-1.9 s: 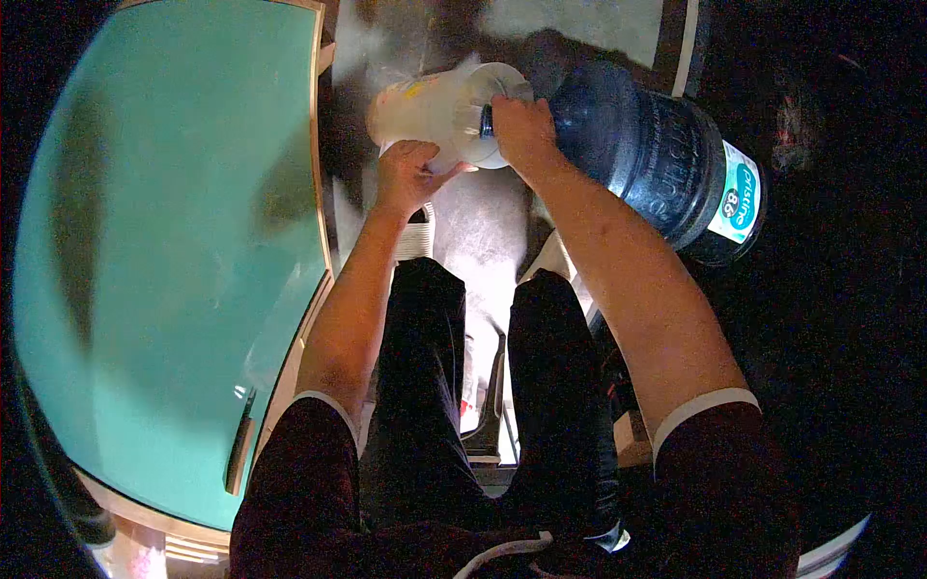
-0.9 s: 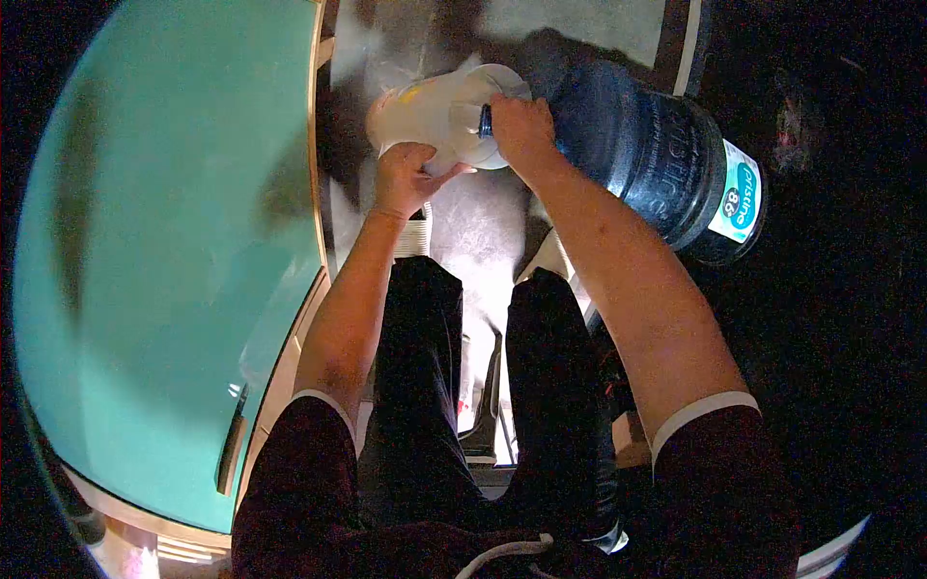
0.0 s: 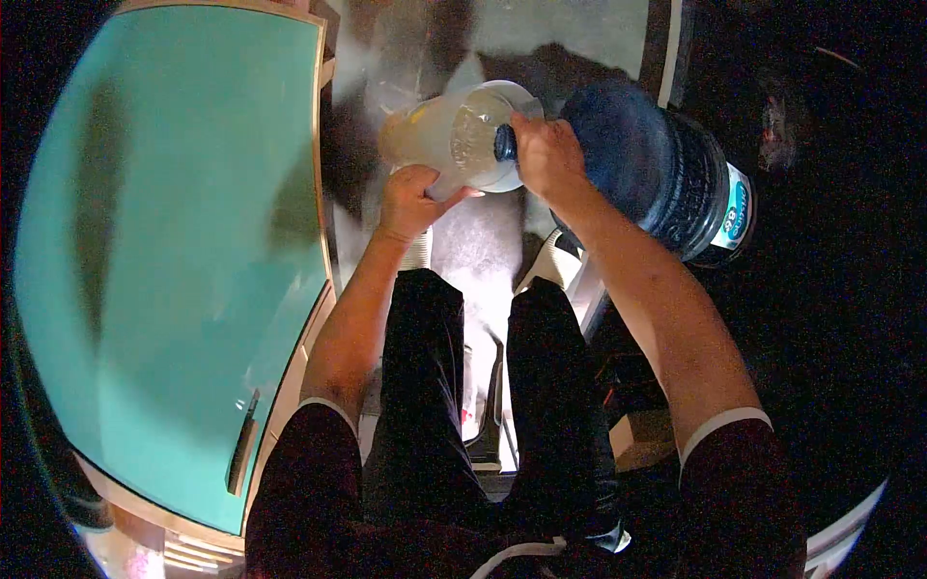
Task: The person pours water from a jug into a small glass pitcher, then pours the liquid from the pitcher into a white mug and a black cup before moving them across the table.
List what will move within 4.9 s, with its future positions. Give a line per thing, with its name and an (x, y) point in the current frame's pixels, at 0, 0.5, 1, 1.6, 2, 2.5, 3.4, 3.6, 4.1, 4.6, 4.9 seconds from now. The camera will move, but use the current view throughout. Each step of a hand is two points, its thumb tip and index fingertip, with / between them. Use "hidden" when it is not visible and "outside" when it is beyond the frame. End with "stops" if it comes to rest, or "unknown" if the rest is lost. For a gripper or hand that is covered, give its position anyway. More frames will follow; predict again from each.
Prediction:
large blue water bottle: (645, 168) (667, 165) (745, 229) (735, 272) (728, 275) hidden hidden hidden hidden hidden hidden
translucent plastic jug with flower print: (458, 138) (476, 122) (535, 91) (665, 116) (641, 161) hidden hidden hidden hidden outside outside
left hand: (473, 189)/(433, 188) (481, 190)/(434, 188) (495, 199)/(462, 172) (604, 250)/(563, 203) (535, 365)/(472, 319) unknown
right hand: (522, 133)/(520, 122) (588, 150)/(601, 102) (769, 221)/(795, 209) (783, 295)/(797, 291) (778, 310)/(786, 329) unknown

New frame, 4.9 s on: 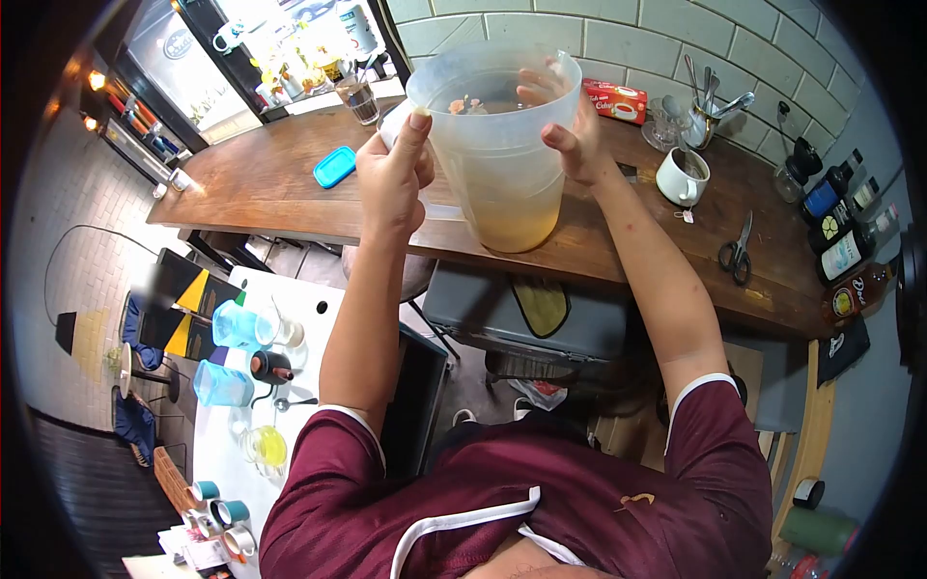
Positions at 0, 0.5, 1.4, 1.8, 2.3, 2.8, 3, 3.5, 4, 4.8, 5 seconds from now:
translucent plastic jug with flower print: (500, 149) (492, 136) (506, 142) (559, 140) (538, 152) (460, 237) (404, 324) (359, 391) (330, 372) (335, 393) (336, 398)
small glass pitcher: (265, 449) (265, 449) (265, 449) (265, 449) (265, 449) (265, 449) (264, 448) (264, 453) (274, 452) (304, 431) (306, 431)
left hand: (416, 106)/(414, 142) (404, 102)/(425, 138) (288, 229)/(312, 241) (324, 245)/(345, 257) (294, 375)/(314, 380) (243, 469)/(255, 473) (245, 462)/(261, 468) (255, 466)/(270, 472) (259, 475)/(278, 482) (282, 455)/(301, 459) (284, 455)/(304, 465)
right hand: (542, 126)/(549, 58) (552, 114)/(552, 61) (569, 130)/(543, 147) (678, 123)/(648, 151) (645, 105)/(642, 147) (611, 168)/(599, 221) (522, 292)/(514, 328) (438, 409)/(393, 385) (367, 330)/(339, 327) (342, 353)/(361, 355) (333, 357)/(357, 360)

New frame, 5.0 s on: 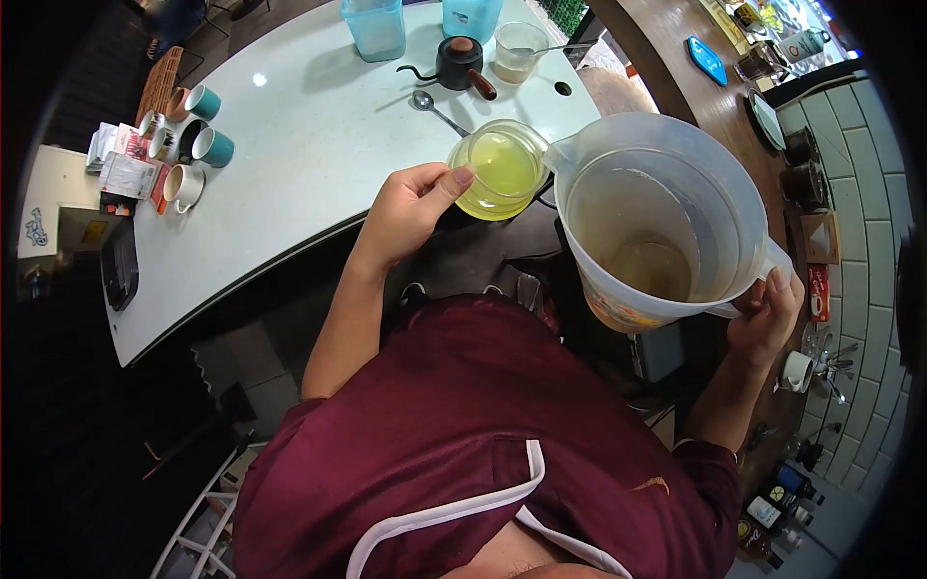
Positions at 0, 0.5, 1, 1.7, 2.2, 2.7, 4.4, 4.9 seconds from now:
translucent plastic jug with flower print: (655, 224) (659, 238) (649, 249) (630, 260) (627, 262) (629, 259) (628, 260) (630, 268)
small glass pitcher: (500, 169) (503, 178) (503, 189) (501, 196) (503, 201) stops
left hand: (467, 167)/(461, 199) (475, 171)/(452, 204) (474, 184)/(463, 208) (472, 190)/(470, 214) (477, 197)/(468, 221) (481, 199)/(467, 226) stops
right hand: (779, 264)/(757, 269) (781, 279)/(755, 270) (770, 282)/(748, 286) (744, 283)/(732, 309) (738, 279)/(728, 309) (740, 274)/(731, 305) (737, 276)/(725, 302) (738, 288)/(724, 304)

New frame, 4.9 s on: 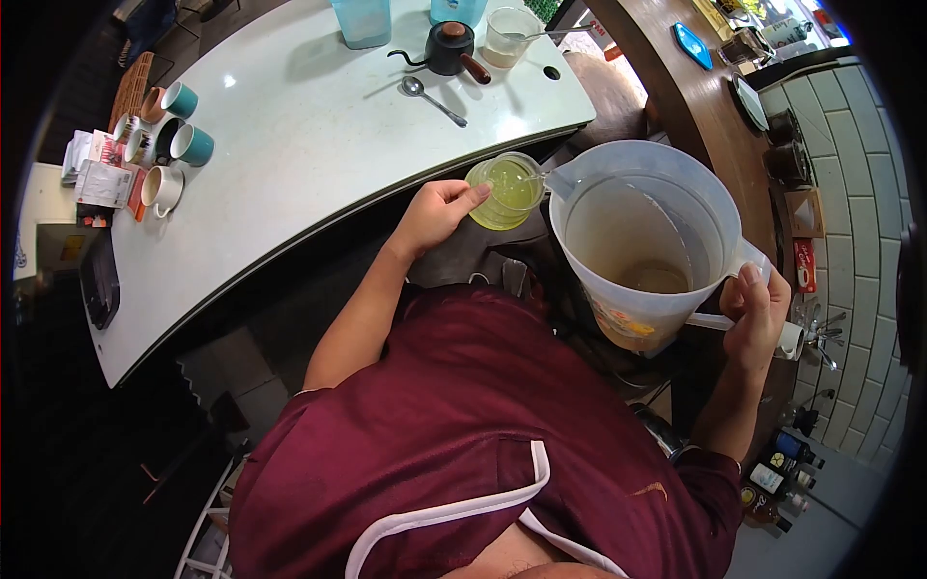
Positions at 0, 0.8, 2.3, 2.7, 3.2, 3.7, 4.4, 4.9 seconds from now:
translucent plastic jug with flower print: (643, 245) (646, 259) hidden (660, 283) (661, 284) (665, 287) (673, 299) (677, 307)
small glass pitcher: (504, 191) (503, 200) (546, 204) (537, 210) (545, 202) (534, 209) (554, 209) (558, 220)
left hand: (489, 185)/(477, 212) (487, 194)/(470, 219) (527, 196)/(509, 223) (519, 203)/(497, 226) (523, 196)/(510, 220) (518, 200)/(499, 226) (535, 202)/(510, 228) (541, 213)/(518, 236)
right hand: (746, 260)/(733, 275) (747, 277)/(735, 301) unknown

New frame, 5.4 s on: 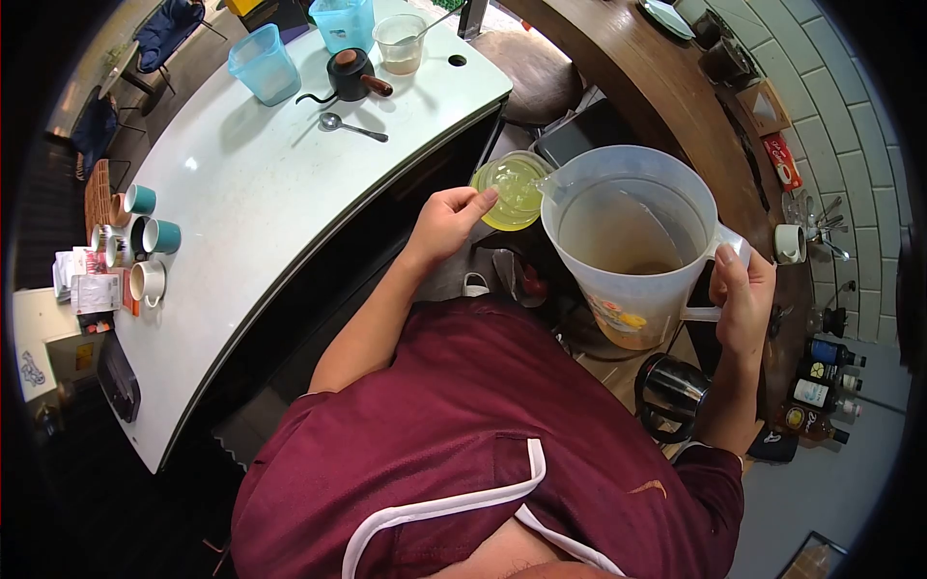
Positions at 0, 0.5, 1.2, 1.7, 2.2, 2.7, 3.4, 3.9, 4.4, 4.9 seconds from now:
translucent plastic jug with flower print: (629, 246) (651, 239) (798, 161) (775, 128) (768, 119) (749, 110) stops
small glass pitcher: (511, 191) (523, 188) (536, 91) (570, 101) (572, 98) (440, 115) (209, 239) (195, 229) (194, 207) (195, 204)
left hand: (492, 188)/(484, 218) (500, 183)/(494, 212) (502, 67)/(500, 102) (528, 74)/(521, 110) (533, 79)/(516, 109) (393, 119)/(388, 161) (204, 253)/(215, 276) (195, 246)/(205, 265) (193, 230)/(205, 242) (193, 233)/(211, 242)
right hand: (723, 242)/(716, 270) (753, 248)/(740, 274) (889, 246)/(865, 255) (849, 175)/(832, 191) (839, 162)/(823, 177) (790, 126)/(829, 168) (330, 95)/(344, 82) (271, 118)/(278, 111) (237, 140)/(240, 129) (231, 157)/(235, 148)

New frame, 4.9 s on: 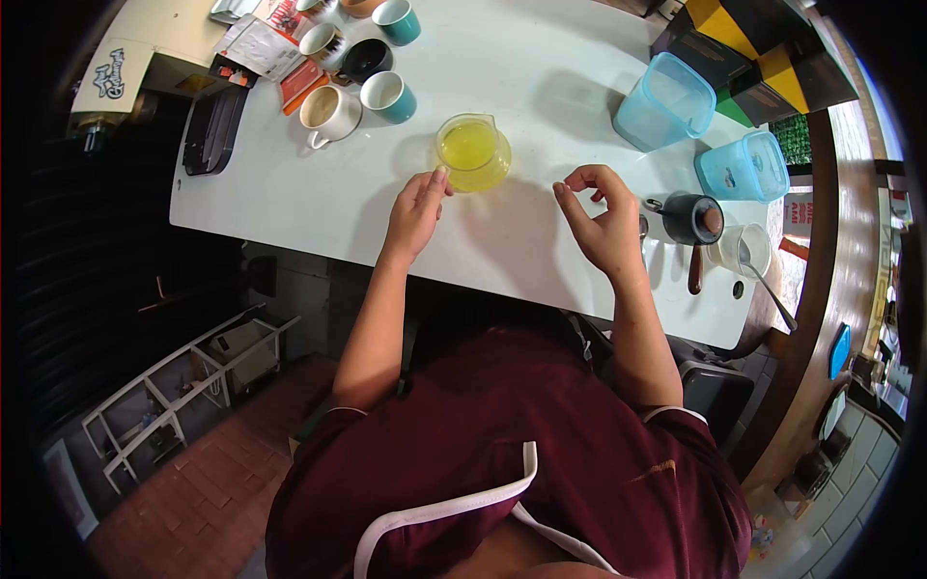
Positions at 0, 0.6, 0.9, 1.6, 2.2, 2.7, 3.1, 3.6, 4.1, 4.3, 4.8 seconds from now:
small glass pitcher: (472, 153) (451, 149) (439, 149) (462, 173) (473, 177) (467, 141) (439, 116) (402, 124) (393, 116) stops
white mug: (329, 113) (329, 113) (328, 115) (315, 152) (301, 167) (344, 172) (365, 160) (373, 153) (369, 151) (369, 150) (389, 153)
left hand: (438, 169)/(445, 194) (308, 128)/(319, 138) (310, 131)/(321, 145) (293, 167)/(305, 182) (281, 185)/(287, 205) (313, 179)/(306, 202) (334, 160)/(342, 180) (343, 158)/(351, 173) (340, 155)/(347, 170) (339, 154)/(347, 170) (357, 161)/(373, 170)
right hand: (563, 186)/(574, 181) (437, 209)/(458, 190) (420, 182)/(433, 178) (488, 189)/(488, 211) (503, 175)/(512, 211) (481, 123)/(529, 153) (432, 95)/(495, 109) (388, 108)/(444, 105) (380, 106)/(428, 93) stops

